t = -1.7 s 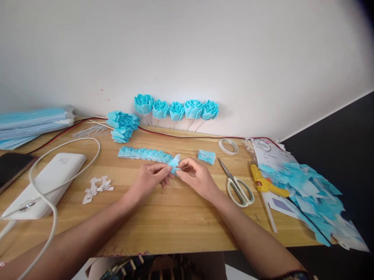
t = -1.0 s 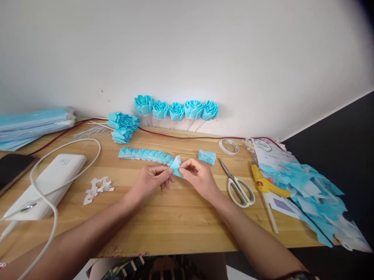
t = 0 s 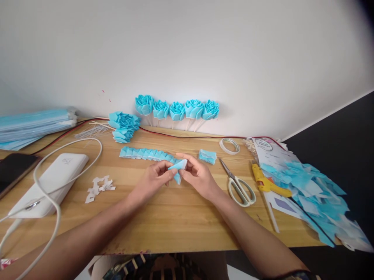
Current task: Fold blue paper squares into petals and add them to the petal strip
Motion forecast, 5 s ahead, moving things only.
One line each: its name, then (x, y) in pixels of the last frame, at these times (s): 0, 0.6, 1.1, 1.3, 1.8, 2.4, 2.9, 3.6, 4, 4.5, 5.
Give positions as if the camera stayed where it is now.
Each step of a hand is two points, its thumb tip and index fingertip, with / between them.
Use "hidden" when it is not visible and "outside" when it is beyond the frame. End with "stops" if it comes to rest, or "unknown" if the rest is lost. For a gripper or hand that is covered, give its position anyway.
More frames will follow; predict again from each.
folded blue paper petal: (178, 167) (177, 171) (176, 170) (179, 170) (175, 169) (175, 169) (174, 168) (186, 205) (185, 205) (187, 198) (184, 188)
white tape roll: (230, 145) (230, 145) (230, 145) (230, 145) (230, 145) (229, 147) (225, 147) (196, 184) (194, 188) (192, 174) (191, 166)
left hand: (177, 169)/(175, 173) (177, 171)/(173, 177) (177, 171)/(173, 176) (179, 173)/(175, 176) (176, 171)/(171, 175) (176, 173)/(170, 176) (173, 171)/(168, 176) (186, 205)/(178, 209) (183, 203)/(181, 209) (180, 196)/(180, 201) (181, 190)/(180, 194)
right hand: (180, 171)/(177, 155) (183, 168)/(179, 153) (180, 172)/(176, 156) (180, 173)/(175, 156) (202, 156)/(197, 143) (234, 152)/(231, 150) (237, 155)/(230, 154) (204, 185)/(199, 177) (208, 191)/(201, 188) (220, 178)/(213, 177) (239, 191)/(239, 184)

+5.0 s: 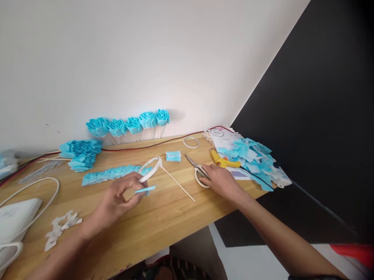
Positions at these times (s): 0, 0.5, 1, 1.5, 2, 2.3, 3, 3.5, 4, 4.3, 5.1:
folded blue paper petal: (146, 190) (131, 186) (132, 188) (133, 187) (134, 189) (136, 194) (138, 198) (140, 197) (141, 194) (139, 196) (146, 204)
white tape roll: (150, 169) (141, 167) (141, 168) (141, 167) (141, 169) (143, 172) (146, 176) (146, 177) (147, 175) (146, 175) (153, 183)
white-handled scissors: (200, 171) (198, 194) (179, 205) (182, 192) (178, 200) (172, 198) (173, 198) (172, 199) (164, 227) (191, 184) (181, 184)
left hand: (144, 192)/(142, 197) (128, 185)/(125, 192) (130, 188)/(126, 193) (130, 187)/(126, 193) (131, 189)/(126, 194) (135, 193)/(129, 197) (138, 197)/(129, 202) (139, 196)/(129, 202) (139, 192)/(133, 198) (137, 195)/(130, 200) (142, 203)/(140, 208)
right hand: (201, 175)/(201, 170) (207, 196)/(186, 176) (202, 217)/(167, 194) (194, 183)/(171, 185) (192, 187)/(157, 200) (182, 184)/(154, 202) (180, 184)/(159, 200) (174, 190)/(159, 203) (155, 244)/(145, 226) (179, 190)/(175, 180) (170, 183)/(171, 172)

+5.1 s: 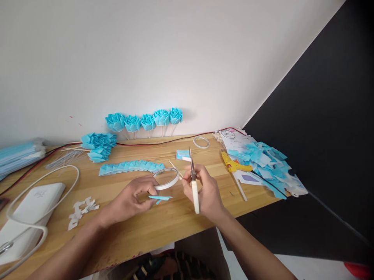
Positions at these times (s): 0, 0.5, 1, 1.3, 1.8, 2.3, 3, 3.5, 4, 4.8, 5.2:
folded blue paper petal: (160, 198) (147, 184) (144, 183) (146, 188) (148, 191) (147, 190) (147, 188) (146, 189) (147, 190) (155, 197) (161, 204)
white tape roll: (167, 179) (156, 168) (155, 164) (154, 171) (157, 172) (156, 172) (155, 172) (155, 173) (155, 173) (165, 177) (169, 180)
white-handled scissors: (194, 183) (209, 177) (186, 204) (184, 200) (183, 199) (183, 197) (177, 202) (181, 194) (181, 195) (206, 178) (196, 174)
left hand: (156, 197)/(155, 202) (146, 184)/(140, 188) (142, 183)/(136, 188) (144, 188)/(139, 192) (145, 191)/(139, 193) (144, 190)/(139, 194) (144, 188)/(138, 191) (144, 190)/(138, 193) (146, 190)/(139, 193) (153, 195)/(147, 198) (158, 202)/(157, 204)
right hand: (184, 181)/(186, 170) (209, 179)/(192, 167) (191, 192)/(167, 212) (189, 186)/(166, 203) (188, 178)/(165, 195) (187, 176)/(165, 193) (185, 177)/(160, 197) (186, 172)/(164, 190) (186, 182)/(162, 196) (189, 182)/(192, 171) (187, 172)/(184, 166)

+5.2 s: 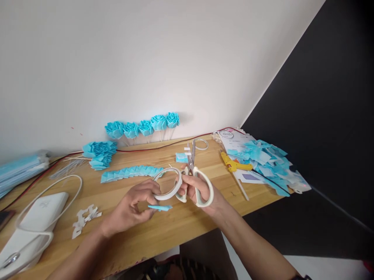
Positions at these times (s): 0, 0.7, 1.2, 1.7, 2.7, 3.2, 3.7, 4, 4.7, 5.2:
folded blue paper petal: (160, 208) (158, 189) (158, 191) (160, 189) (147, 188) (149, 191) (152, 195) (151, 194) (151, 195) (152, 189)
white tape roll: (167, 184) (153, 169) (152, 170) (150, 170) (154, 169) (156, 171) (160, 174) (159, 174) (159, 174) (157, 171)
white-handled scissors: (193, 177) (182, 178) (175, 181) (177, 180) (188, 202) (186, 203) (185, 202) (186, 201) (185, 204) (188, 215)
left hand: (158, 206)/(156, 208) (152, 190)/(153, 194) (154, 193)/(155, 198) (152, 191)/(154, 196) (144, 188)/(140, 193) (148, 192)/(143, 196) (151, 195)/(146, 200) (151, 195)/(145, 200) (151, 194)/(148, 199) (150, 190)/(147, 195)
right hand: (184, 174)/(182, 169) (166, 180)/(172, 170) (162, 185)/(166, 173) (167, 183)/(168, 172) (193, 203)/(172, 210) (189, 207)/(169, 213) (189, 203)/(169, 211) (187, 201)/(170, 210) (173, 217)/(172, 210) (198, 248)/(172, 214)

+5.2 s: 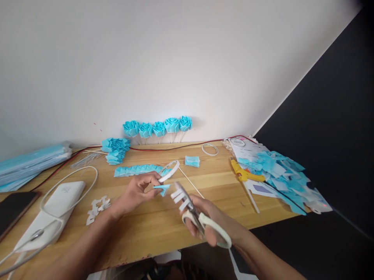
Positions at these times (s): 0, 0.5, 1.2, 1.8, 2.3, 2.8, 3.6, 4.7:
folded blue paper petal: (163, 188) (163, 189) (169, 197) (162, 188) (159, 184) (161, 189) (162, 196) (158, 191)
white-handled scissors: (199, 217) (209, 182) (188, 188) (207, 172) (206, 180) (203, 205) (202, 202) (192, 211)
left hand: (161, 188)/(157, 193) (161, 190)/(158, 194) (163, 195)/(165, 199) (161, 188)/(157, 194) (158, 184)/(156, 189) (159, 189)/(156, 194) (162, 195)/(158, 201) (163, 192)/(157, 197)
right hand: (210, 249)/(181, 215) (197, 189)/(194, 175) (184, 187)/(181, 175) (194, 179)/(195, 162) (197, 183)/(190, 169) (206, 196)/(181, 208) (206, 195)/(182, 203) (183, 222)/(171, 209)

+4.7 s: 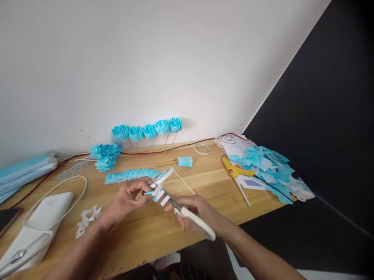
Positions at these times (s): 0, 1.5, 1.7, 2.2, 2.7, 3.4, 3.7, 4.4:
folded blue paper petal: (150, 194) (184, 202) (188, 227) (175, 209) (167, 199) (166, 197) (163, 192) (159, 189)
white tape roll: (162, 177) (219, 166) stops
white-handled scissors: (184, 212) (231, 208) (213, 191) (202, 188) (200, 186) (200, 188) (198, 187) (195, 189)
left hand: (154, 196)/(149, 201) (181, 203)/(178, 207) (184, 225)/(185, 227) (173, 208)/(169, 212) (167, 199)/(162, 202) (166, 196)/(161, 200) (163, 192)/(159, 197) (160, 189)/(157, 193)
right hand: (175, 224)/(163, 212) (235, 201)/(224, 211) (214, 183)/(221, 196) (198, 175)/(194, 177) (194, 172)/(188, 172) (194, 181)/(190, 180) (196, 178)/(192, 174) (166, 196)/(160, 200)

